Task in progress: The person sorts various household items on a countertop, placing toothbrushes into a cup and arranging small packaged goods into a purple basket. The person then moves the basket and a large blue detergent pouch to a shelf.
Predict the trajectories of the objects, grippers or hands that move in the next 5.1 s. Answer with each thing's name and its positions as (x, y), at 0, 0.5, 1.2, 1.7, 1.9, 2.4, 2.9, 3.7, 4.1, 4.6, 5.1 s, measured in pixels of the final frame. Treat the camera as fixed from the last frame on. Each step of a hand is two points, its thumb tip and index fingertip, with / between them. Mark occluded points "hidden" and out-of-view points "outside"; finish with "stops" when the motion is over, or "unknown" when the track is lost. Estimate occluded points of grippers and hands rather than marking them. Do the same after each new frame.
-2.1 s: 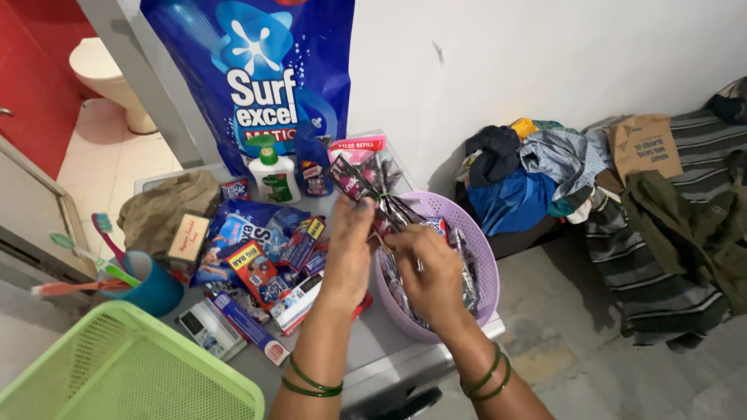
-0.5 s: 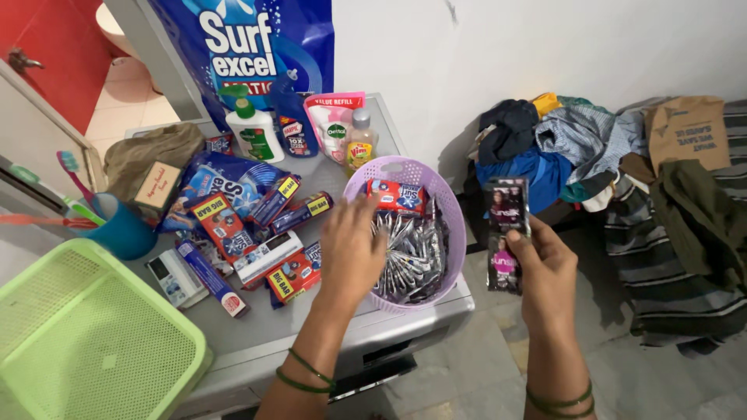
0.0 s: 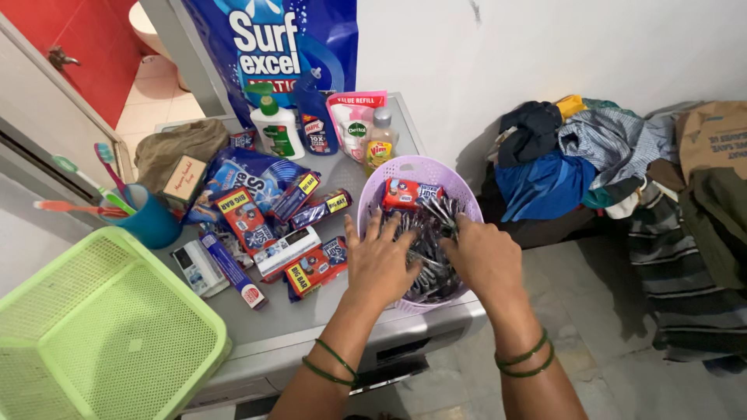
bunch of black shampoo sachets: (418, 257) (422, 250) (426, 235) (425, 235) (426, 234) (427, 238) (430, 237) (436, 248) stops
red and blue toothpaste box: (233, 270) (233, 270) (233, 270) (233, 270) (233, 270) (233, 270) (233, 270) (233, 270) (233, 270) (239, 255) (346, 228)
left hand: (417, 265)/(412, 233) (417, 264)/(415, 232) (436, 255)/(432, 224) (440, 272)/(436, 224) (442, 275)/(436, 225) (444, 274)/(435, 229) (437, 261)/(443, 227) (214, 275)/(201, 227) (218, 294)/(196, 255) (226, 305)/(203, 258) (307, 302)/(295, 246)
right hand: (444, 240)/(460, 232) (439, 246)/(455, 245) (456, 264)/(453, 248) (455, 262)/(452, 231) (454, 269)/(450, 238) (454, 264)/(458, 248) (447, 279)/(441, 252) (318, 260)/(311, 225) (241, 293)/(241, 263) (232, 289)/(246, 257) (334, 261)/(351, 225)

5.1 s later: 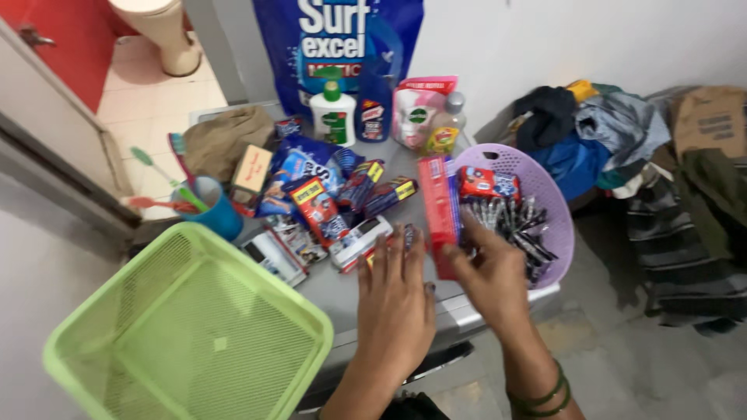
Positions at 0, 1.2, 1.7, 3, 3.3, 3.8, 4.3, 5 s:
red and blue toothpaste box: (441, 216) (461, 200) (461, 197) (458, 210) stops
red Surf Excel Big Bar soap: (394, 252) (394, 252) (394, 252) (386, 257) (393, 263) (394, 264) (472, 257) (506, 258)
left hand: (429, 289)/(414, 235) (468, 256)/(451, 210) (466, 256)/(454, 208) (384, 269)/(361, 236) (379, 269)/(351, 238) (358, 271)/(334, 249) (447, 241)/(427, 204) (476, 252)/(466, 215)
right hand: (448, 248)/(459, 212) (470, 229)/(474, 208) (467, 228)/(470, 204) (394, 270)/(387, 226) (403, 275)/(399, 235) (390, 282)/(401, 246) (481, 284)/(480, 231) (520, 278)/(502, 242)

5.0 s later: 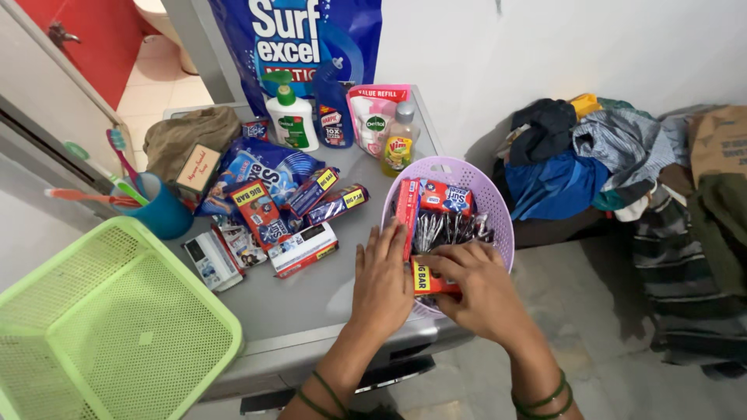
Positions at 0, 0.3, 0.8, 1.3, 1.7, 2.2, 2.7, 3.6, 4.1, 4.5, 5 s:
red Surf Excel Big Bar soap: (435, 276) (438, 281) (435, 281) (404, 295) (410, 289) hidden hidden hidden hidden hidden hidden
purple oval basket: (448, 236) (448, 236) (448, 236) (448, 236) (448, 236) (423, 254) (416, 286) (410, 292) (165, 397) outside outside
left hand: (407, 268)/(400, 227) (404, 271)/(399, 229) (400, 273)/(408, 232) (366, 281)/(385, 250) (368, 293)/(355, 243) (360, 294)/(356, 234) (366, 323)/(326, 286) (356, 349)/(324, 293) outside outside unknown
right hand: (441, 300)/(423, 260) (445, 301)/(423, 266) (441, 299)/(419, 264) (424, 313)/(406, 274) (429, 289)/(419, 250) (478, 252)/(484, 228) (470, 318)/(496, 285) (467, 307)/(471, 256) (321, 388)/(334, 276) outside outside

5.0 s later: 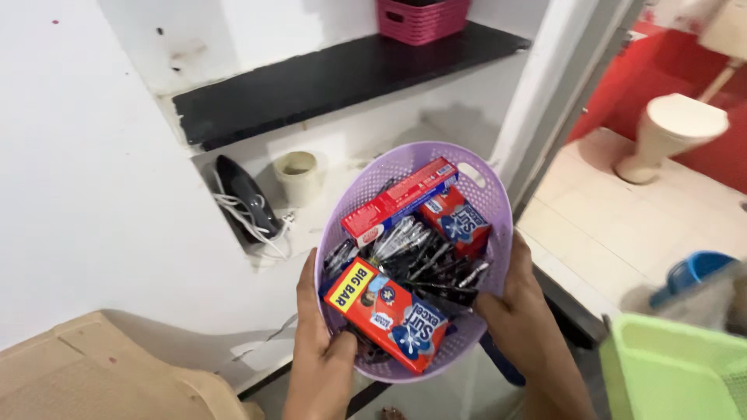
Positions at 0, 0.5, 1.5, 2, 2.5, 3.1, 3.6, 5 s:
purple oval basket: (414, 261) (359, 168) (268, 93) (255, 78) (225, 82) (223, 89) (207, 93) hidden
left hand: (350, 344)/(323, 248) (314, 257)/(277, 171) (203, 106)/(176, 83) (251, 121)/(239, 84) (221, 109)/(197, 76) (260, 149)/(228, 113) (296, 174)/(275, 140) outside
right hand: (483, 297)/(501, 223) (425, 200)/(425, 135) (307, 117)/(329, 68) (269, 107)/(300, 58) (278, 124)/(291, 84) (277, 134)/(285, 95) (299, 161)/(300, 126) outside

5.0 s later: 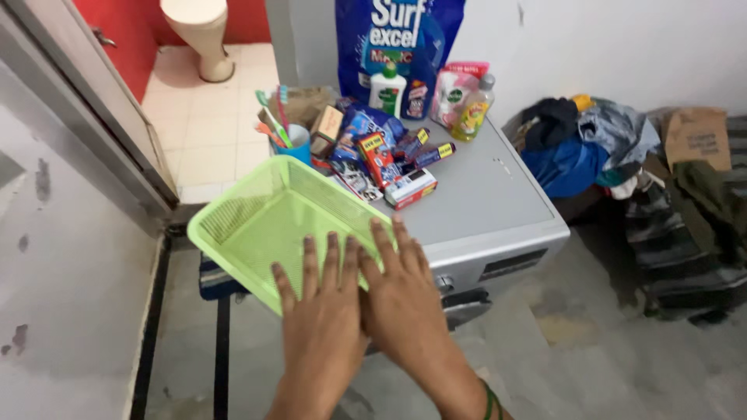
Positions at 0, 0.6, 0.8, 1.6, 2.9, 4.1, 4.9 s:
green rectangular basket: (286, 233) (286, 233) (282, 225) (451, 201) (556, 159) (519, 140) (519, 140)
left hand: (364, 313)/(351, 232) (374, 257)/(350, 197) (376, 257)/(353, 205) (542, 276)/(519, 211) (537, 219)/(532, 200) (366, 197)/(358, 164) (370, 182)/(358, 145)
right hand: (364, 286)/(361, 242) (361, 218)/(359, 193) (361, 220)/(358, 200) (553, 216)/(528, 186) (557, 196)/(557, 169) (374, 171)/(378, 130) (371, 184)/(376, 143)

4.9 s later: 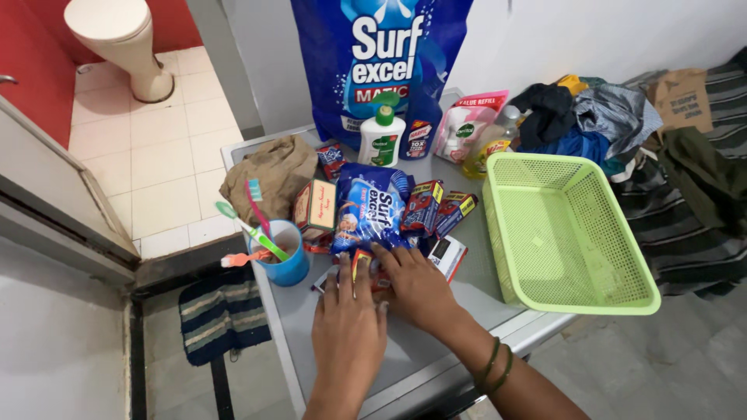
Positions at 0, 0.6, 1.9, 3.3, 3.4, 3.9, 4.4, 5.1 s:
large blue Surf Excel detergent pouch: (381, 56) (381, 56) (380, 49) outside outside hidden hidden hidden
left hand: (384, 307)/(358, 261) (346, 38)/(272, 4) (352, 13)/(289, 1) unknown
right hand: (381, 296)/(377, 243) (477, 38)/outside (447, 11)/(464, 2) outside outside unknown

